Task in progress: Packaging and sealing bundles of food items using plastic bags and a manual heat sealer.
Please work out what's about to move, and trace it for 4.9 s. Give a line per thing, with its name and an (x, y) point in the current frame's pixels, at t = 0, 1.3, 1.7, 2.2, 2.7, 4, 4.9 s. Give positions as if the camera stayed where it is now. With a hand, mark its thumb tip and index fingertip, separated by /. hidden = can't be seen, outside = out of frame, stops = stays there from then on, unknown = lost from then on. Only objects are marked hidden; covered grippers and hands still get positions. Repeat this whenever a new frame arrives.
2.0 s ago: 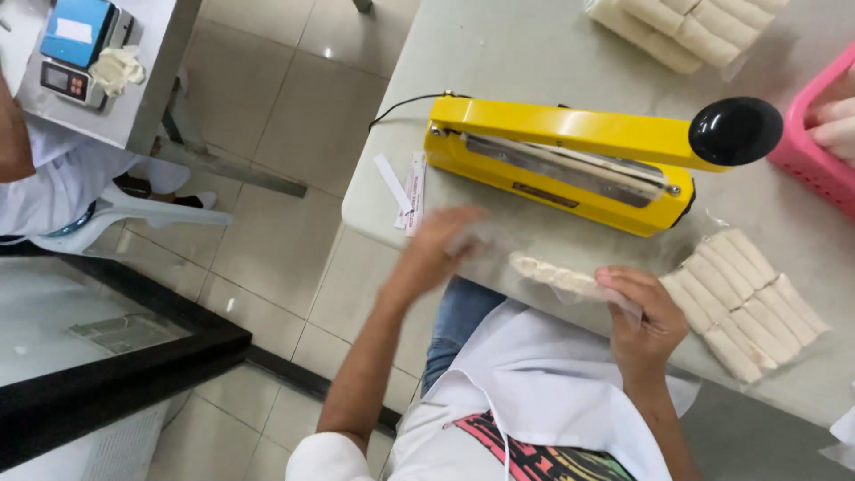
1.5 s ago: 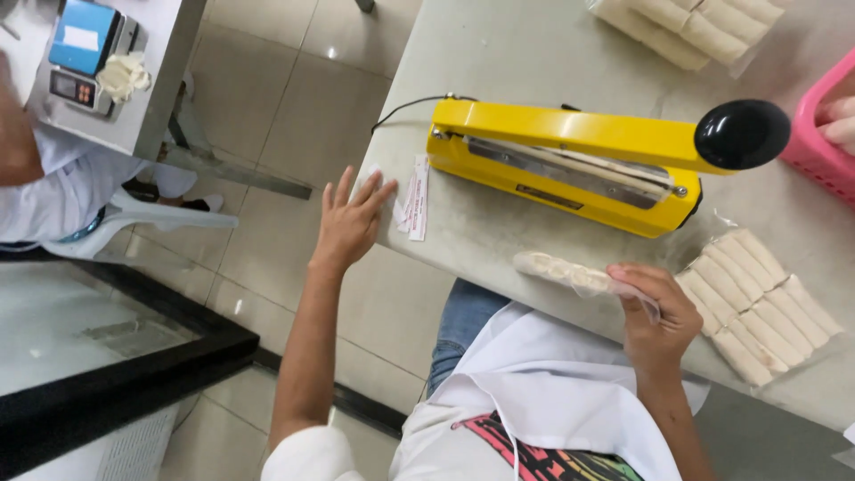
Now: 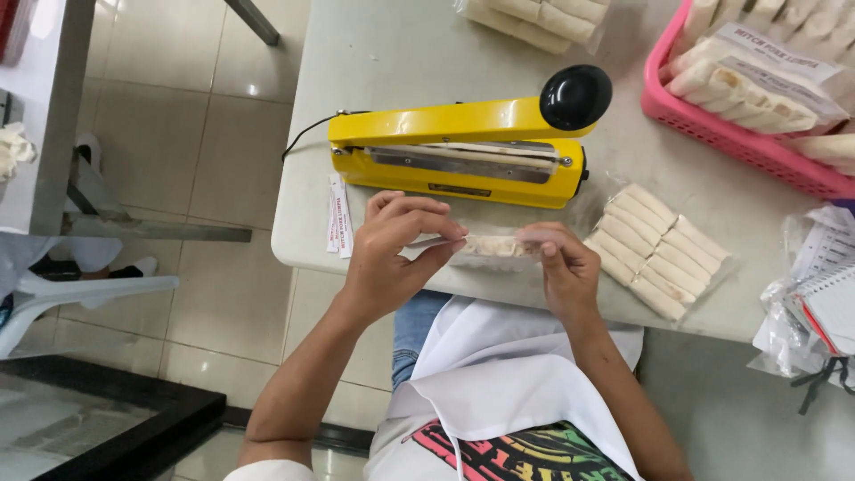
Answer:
clear bag of spring rolls: (492, 249) (504, 253) (504, 254) (494, 255) (483, 256) (466, 236) (465, 236)
white printed paper label: (427, 243) (524, 248) (520, 246) (501, 247) (484, 248) (464, 158) (464, 164)
left hand: (461, 239)/(459, 237) (480, 251)/(487, 252) (483, 255)/(490, 254) (465, 255)/(478, 250) (453, 289)/(457, 202) (451, 205)/(459, 202) (451, 206)/(455, 201)
right hand: (546, 242)/(520, 237) (518, 243)/(513, 237) (529, 247)/(517, 236) (545, 241)/(520, 243) (550, 235)/(522, 244) (530, 103)/(552, 122) (544, 119)/(556, 145)

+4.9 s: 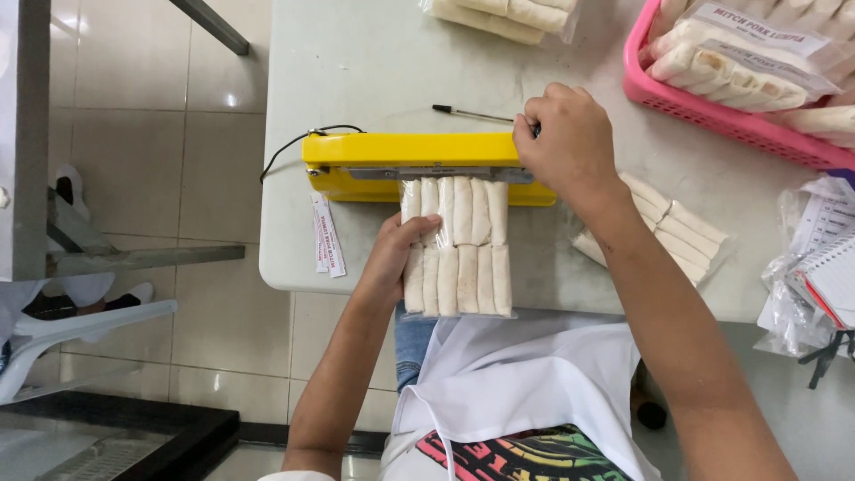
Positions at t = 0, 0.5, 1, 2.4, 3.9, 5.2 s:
clear bag of spring rolls: (456, 244) (453, 241) (452, 240) (557, 261) outside outside
clear bag of spring rolls: (657, 230) (657, 230) (657, 230) (657, 230) (640, 251) (606, 308)
white printed paper label: (448, 172) (445, 169) (442, 166) (557, 233) outside outside
left hand: (438, 219)/(442, 211) (436, 218)/(443, 205) (433, 219)/(439, 206) (542, 291)/(543, 262) (575, 237)/(569, 230) (615, 328)/(562, 349)
right hand: (526, 117)/(540, 143) (527, 116)/(541, 141) (530, 114)/(542, 136) (620, 255)/(610, 255) (619, 185)/(629, 185) (740, 301)/(710, 264)

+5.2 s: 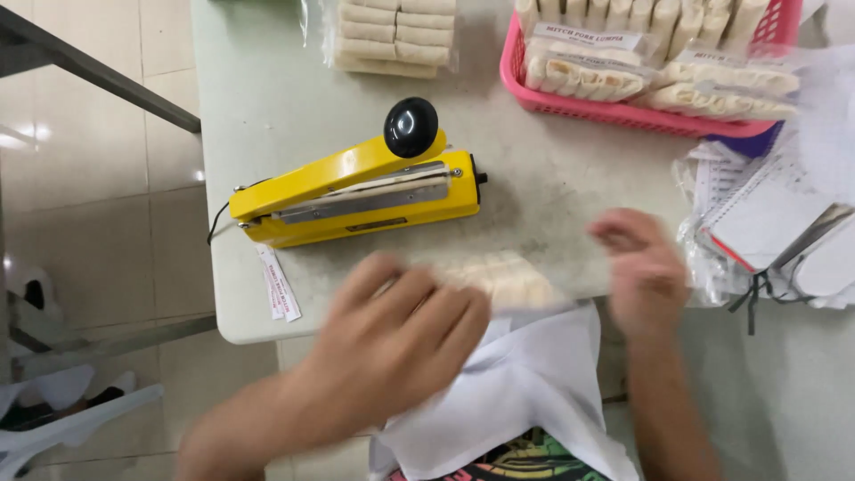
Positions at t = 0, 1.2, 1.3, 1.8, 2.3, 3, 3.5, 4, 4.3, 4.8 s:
clear bag of spring rolls: (497, 281) (471, 243) (472, 257) (471, 258) (442, 288) (436, 256) (463, 273) (462, 257) (399, 255) (413, 251)
left hand: (481, 290)/(452, 321) (467, 259)/(469, 267) (469, 271)/(454, 274) (475, 258)/(461, 266) (448, 283)/(391, 313) (404, 304)/(396, 222) (432, 278)/(433, 271) (440, 276)/(431, 236) (375, 273)/(366, 239) (413, 276)/(397, 243)
right hand: (638, 257)/(612, 231) (677, 263)/(651, 254) (697, 278)/(668, 268) (468, 275)/(477, 236) (632, 238)/(585, 238) (459, 244)/(454, 243) (482, 270)/(468, 264) (464, 171)/(469, 183) (397, 169)/(399, 150) (427, 198)/(436, 195)

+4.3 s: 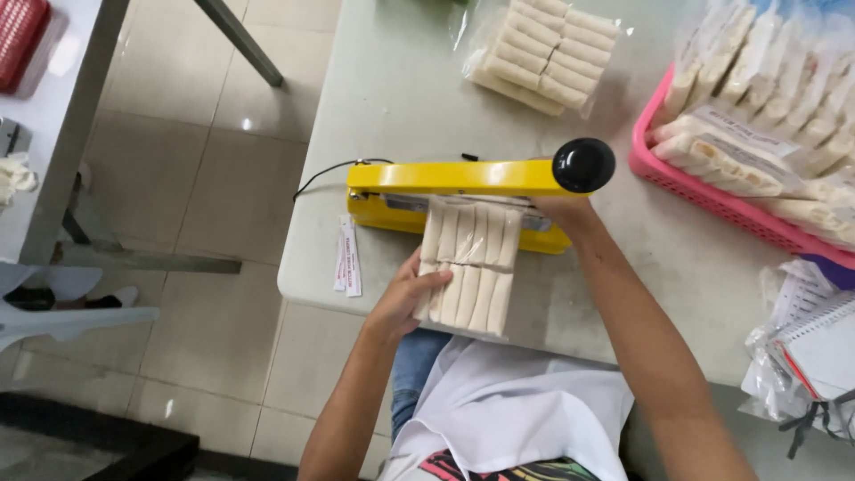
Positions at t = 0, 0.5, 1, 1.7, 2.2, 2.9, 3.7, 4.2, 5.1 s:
clear bag of spring rolls: (469, 265) (482, 263) (548, 301) (564, 284) (572, 283) (578, 291) (578, 320) (568, 322) (472, 253)
left hand: (451, 275)/(445, 239) (480, 289)/(469, 252) (542, 386)/(541, 381) (481, 294)/(478, 294) (488, 306)/(477, 308) (550, 334)/(545, 279) (564, 333)/(582, 282) (527, 302)/(544, 310) (461, 258)/(456, 232)
right hand: (509, 186)/(516, 169) (529, 221)/(537, 221) (535, 254)/(533, 245) (492, 320)/(507, 290) (514, 286)/(538, 273) (539, 372)/(543, 382) (630, 305)/(616, 305) (614, 317)/(605, 316) (555, 114)/(553, 137)

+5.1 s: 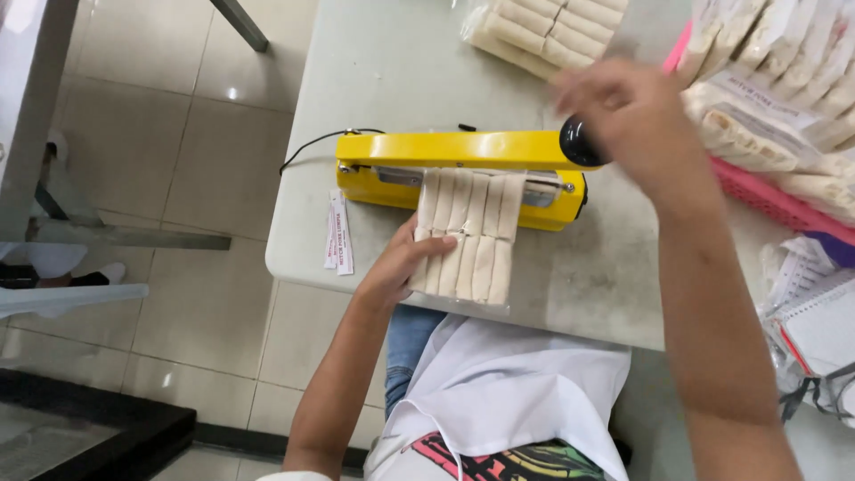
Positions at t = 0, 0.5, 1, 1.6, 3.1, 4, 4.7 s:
clear bag of spring rolls: (466, 235) (464, 241) (465, 243) (463, 247) (492, 277) (507, 275) (521, 283)
white printed paper label: hidden hidden hidden hidden (341, 225) (332, 242) (478, 268)
left hand: (455, 241)/(450, 213) (456, 243)/(447, 215) (457, 247)/(448, 216) (453, 222)/(450, 218) (346, 236)/(332, 239) (323, 237)/(324, 233) (482, 266)/(491, 268)
right hand: (560, 87)/(557, 112) (550, 148)/(563, 172) (561, 150)/(574, 176) (563, 144)/(569, 177) (542, 284)/(537, 283) (559, 268)/(551, 272) (570, 280)/(549, 276)

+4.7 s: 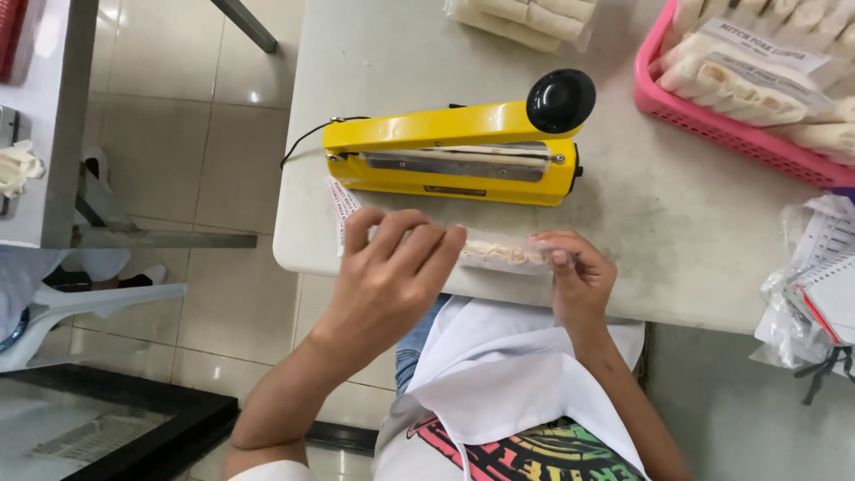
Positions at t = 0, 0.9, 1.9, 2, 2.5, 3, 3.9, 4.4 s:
clear bag of spring rolls: (501, 253) (537, 258) (508, 254) (505, 252) (479, 231) (472, 240) (471, 230) (563, 244)
white printed paper label: (448, 238) (544, 246) (504, 248) (501, 240) (479, 155) (473, 170) (474, 165) (567, 215)
left hand: (451, 235)/(461, 237) (531, 251)/(540, 249) (478, 288)/(493, 196) (482, 291)/(500, 223) (467, 195)/(464, 192) (462, 200)/(460, 197) (463, 203)/(463, 190) (538, 263)/(545, 238)
right hand: (556, 249)/(539, 246) (576, 257)/(543, 241) (581, 240)/(544, 244) (587, 234)/(552, 241) (561, 137)/(585, 111) (536, 122)/(558, 139) (533, 115)/(551, 124) (628, 226)/(626, 229)

